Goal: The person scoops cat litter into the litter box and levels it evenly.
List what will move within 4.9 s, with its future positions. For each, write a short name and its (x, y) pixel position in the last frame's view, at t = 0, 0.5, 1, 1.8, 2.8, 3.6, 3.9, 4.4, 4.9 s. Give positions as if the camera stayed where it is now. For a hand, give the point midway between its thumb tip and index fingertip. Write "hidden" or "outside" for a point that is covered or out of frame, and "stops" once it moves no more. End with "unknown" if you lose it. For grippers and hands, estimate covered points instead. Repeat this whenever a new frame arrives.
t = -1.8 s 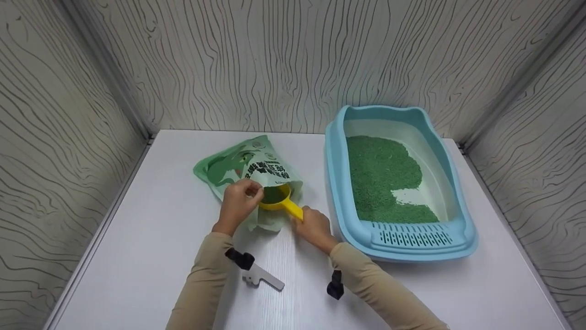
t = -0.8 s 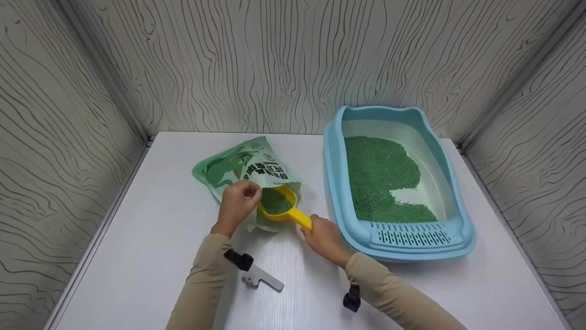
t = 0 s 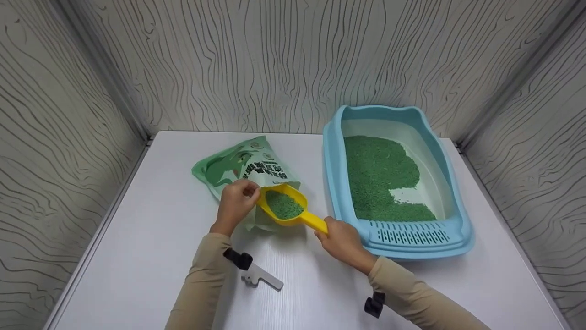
yellow plastic scoop: (289, 210) (294, 213) (305, 215) (318, 214) (341, 199) (374, 182) (393, 178) (409, 179) (422, 183)
right hand: (327, 239) (334, 243) (351, 240) (370, 237) (393, 224) (426, 211) (443, 209) (457, 213) (471, 216)

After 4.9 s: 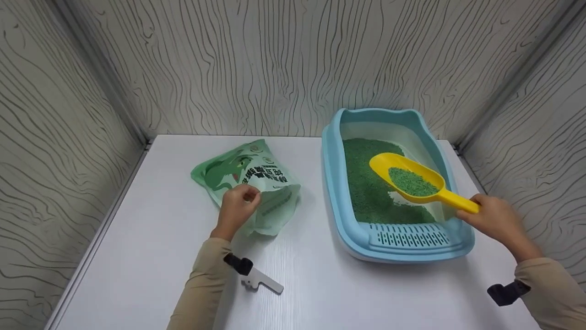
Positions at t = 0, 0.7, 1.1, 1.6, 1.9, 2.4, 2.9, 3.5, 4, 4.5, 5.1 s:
yellow plastic scoop: (421, 185) (430, 197) (432, 203) (433, 203) (434, 203) (435, 204) (421, 194) (424, 185) (425, 182) (420, 179) (429, 196)
right hand: (470, 218) (476, 228) (479, 231) unknown

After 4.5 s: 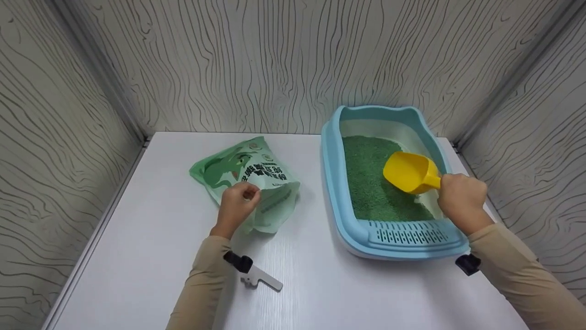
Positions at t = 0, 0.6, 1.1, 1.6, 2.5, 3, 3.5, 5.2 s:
yellow plastic scoop: (419, 176) (428, 193) (431, 195) (426, 186) (416, 194) (424, 198) (395, 203) (427, 194)
right hand: (455, 202) (459, 216) (457, 213) (451, 207) (450, 217) (460, 220) (436, 224) (461, 225)

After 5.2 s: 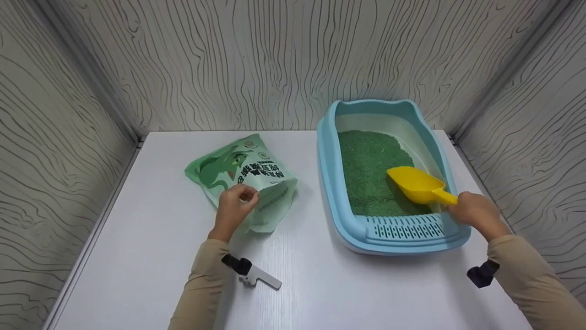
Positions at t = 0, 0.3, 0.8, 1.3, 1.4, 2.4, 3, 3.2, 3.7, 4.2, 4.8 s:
yellow plastic scoop: (424, 188) (418, 186) (411, 186) (391, 188) (386, 188) (370, 193) (373, 194) (377, 190) (381, 188) (387, 176) (386, 153)
right hand: (459, 218) (440, 223) (432, 223) (416, 222) (413, 221) (403, 215) (407, 215) (412, 214) (417, 211) (417, 199) (417, 182)

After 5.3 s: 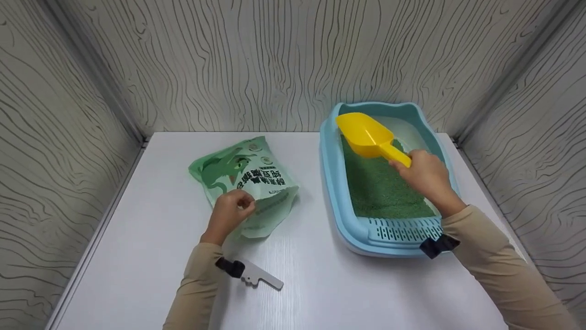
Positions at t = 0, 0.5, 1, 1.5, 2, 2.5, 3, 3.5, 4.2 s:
yellow plastic scoop: (375, 141) (349, 141) (334, 145) (317, 148) (307, 158) (306, 164) (304, 168) (308, 171) (309, 172)
left hand: (260, 212) (259, 212) (259, 212) (259, 213) (257, 214) (256, 216) (254, 216) (249, 217) (231, 220)
right hand: (405, 174) (380, 170) (360, 175) (339, 179) (323, 183) (317, 190) (317, 194) (319, 197) (318, 210)

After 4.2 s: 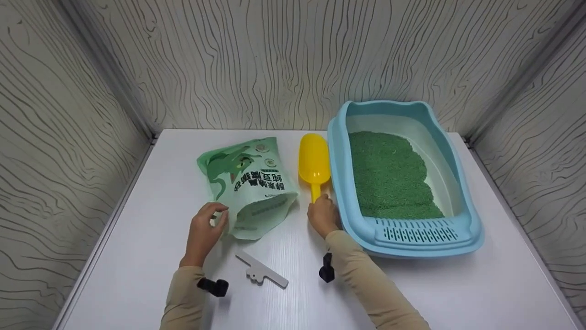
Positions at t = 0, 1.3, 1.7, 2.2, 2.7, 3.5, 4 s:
left hand: (236, 219) (225, 232) (226, 233) (214, 233) (212, 234) (211, 232) (208, 229)
right hand: (323, 210) (301, 202) (302, 207) (300, 213) stops

